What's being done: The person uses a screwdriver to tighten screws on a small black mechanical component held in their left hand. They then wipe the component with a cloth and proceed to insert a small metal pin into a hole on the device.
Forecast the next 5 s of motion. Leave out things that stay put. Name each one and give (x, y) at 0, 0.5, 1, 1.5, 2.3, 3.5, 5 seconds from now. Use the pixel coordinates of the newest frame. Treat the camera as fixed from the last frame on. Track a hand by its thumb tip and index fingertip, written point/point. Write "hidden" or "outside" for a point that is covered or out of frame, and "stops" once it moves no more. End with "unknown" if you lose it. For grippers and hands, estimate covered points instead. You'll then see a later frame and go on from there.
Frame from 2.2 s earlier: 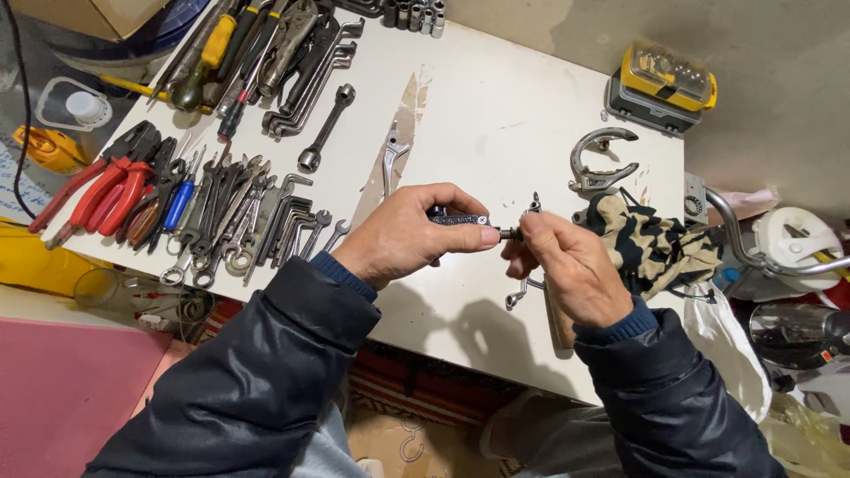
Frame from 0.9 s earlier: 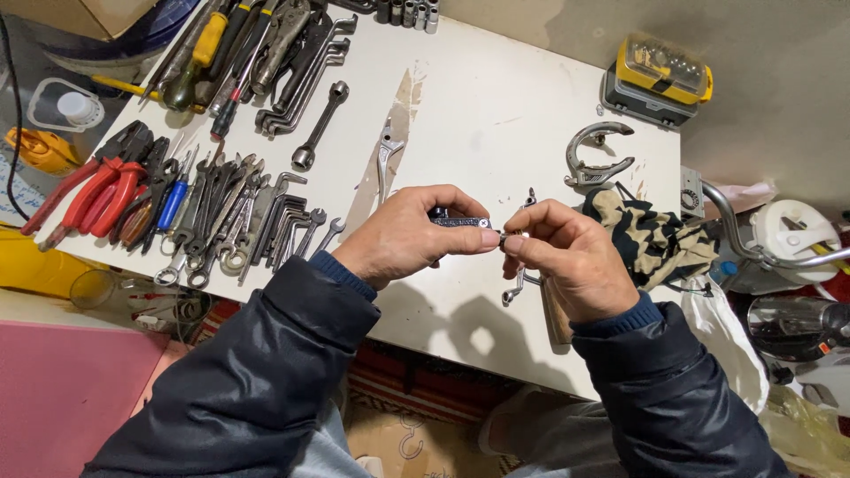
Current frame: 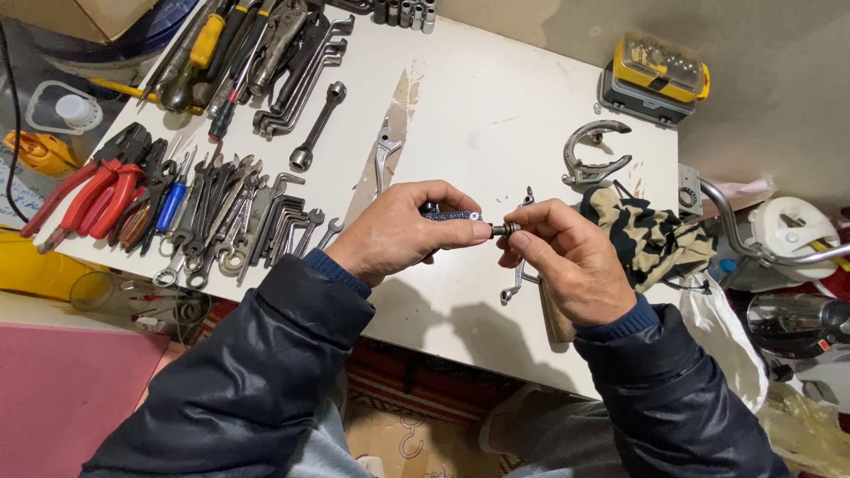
right hand: (514, 238)/(505, 220) (519, 218)/(499, 244) (518, 227)/(503, 239) (515, 213)/(508, 259) (517, 230)/(502, 223) (513, 241)/(503, 228) (517, 229)/(498, 241)

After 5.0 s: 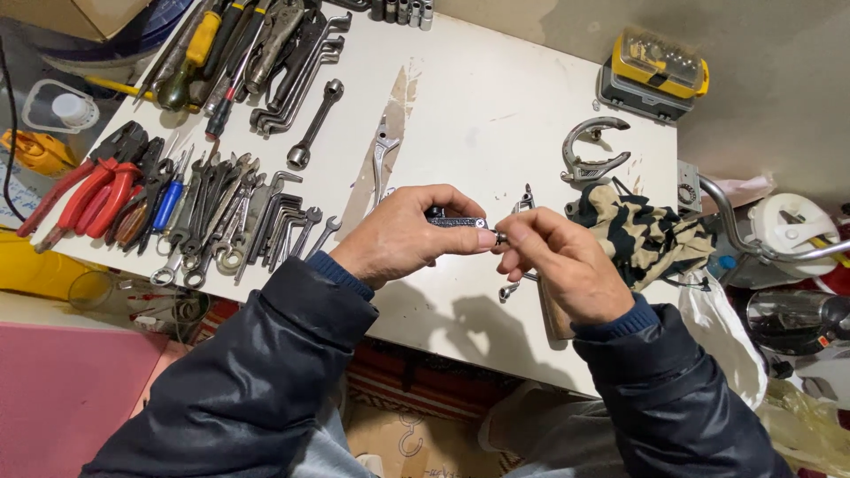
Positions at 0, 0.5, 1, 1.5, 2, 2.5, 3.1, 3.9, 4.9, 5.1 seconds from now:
right hand: (516, 226)/(497, 238) (513, 230)/(497, 238) (517, 228)/(500, 237) (514, 226)/(497, 245) (515, 225)/(496, 245) (516, 224)/(499, 250) (512, 238)/(498, 253) (511, 233)/(498, 267) (504, 251)/(501, 231) (506, 248)/(506, 228)

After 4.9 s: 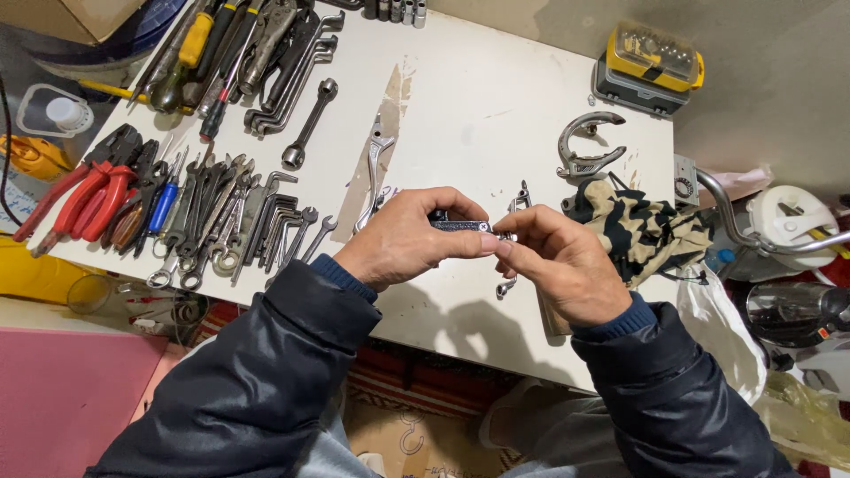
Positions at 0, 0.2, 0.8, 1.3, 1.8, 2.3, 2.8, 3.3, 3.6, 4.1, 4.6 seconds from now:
black brake master cylinder body: (460, 226) (462, 227) (457, 226) (461, 225) (461, 225) (464, 226) (468, 235) (471, 237) (452, 240) (471, 243) (504, 246)
small metal piston pin: (507, 238) (511, 238) (507, 237) (502, 237) (503, 238) hidden hidden hidden (505, 232) (523, 228) (557, 227)
left hand: (495, 247)/(485, 223) (496, 245)/(486, 222) (494, 243)/(484, 221) (497, 243)/(486, 217) (499, 245)/(488, 219) (498, 243)/(489, 216) (500, 255)/(494, 220) (505, 257)/(495, 220) (488, 221)/(481, 219) (500, 211)/(499, 221) (528, 211)/(530, 224)
right hand: (498, 247)/(495, 228) (500, 244)/(500, 224) (503, 249)/(504, 226) (511, 227)/(498, 249) (510, 229)/(499, 256) (516, 219)/(504, 261) (506, 218)/(503, 265) (508, 216)/(500, 263) (542, 197)/(521, 245) (600, 257)/(617, 240) (678, 230)/(688, 217)

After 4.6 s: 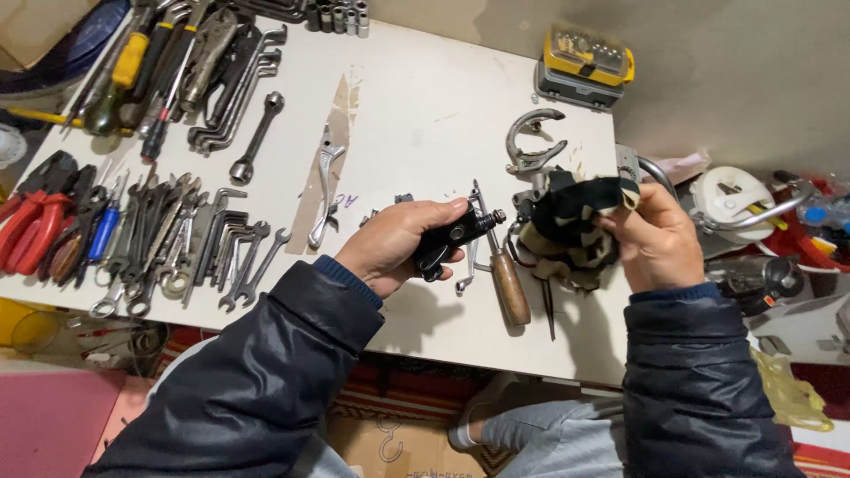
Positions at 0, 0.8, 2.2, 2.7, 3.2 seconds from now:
black brake master cylinder body: (446, 240) (474, 262) (479, 246) (491, 239) (473, 258)
camouflage cloth: (574, 226) (535, 241) (532, 244) (544, 253) (530, 256)
left hand: (464, 204)/(470, 217) (506, 224)/(499, 237) (507, 235)/(493, 234) (519, 242)/(507, 221) (503, 229)/(498, 232)
right hand: (611, 213)/(618, 199) (527, 234)/(525, 230) (525, 241)/(509, 217) (556, 232)/(551, 212) (538, 244)/(523, 226)

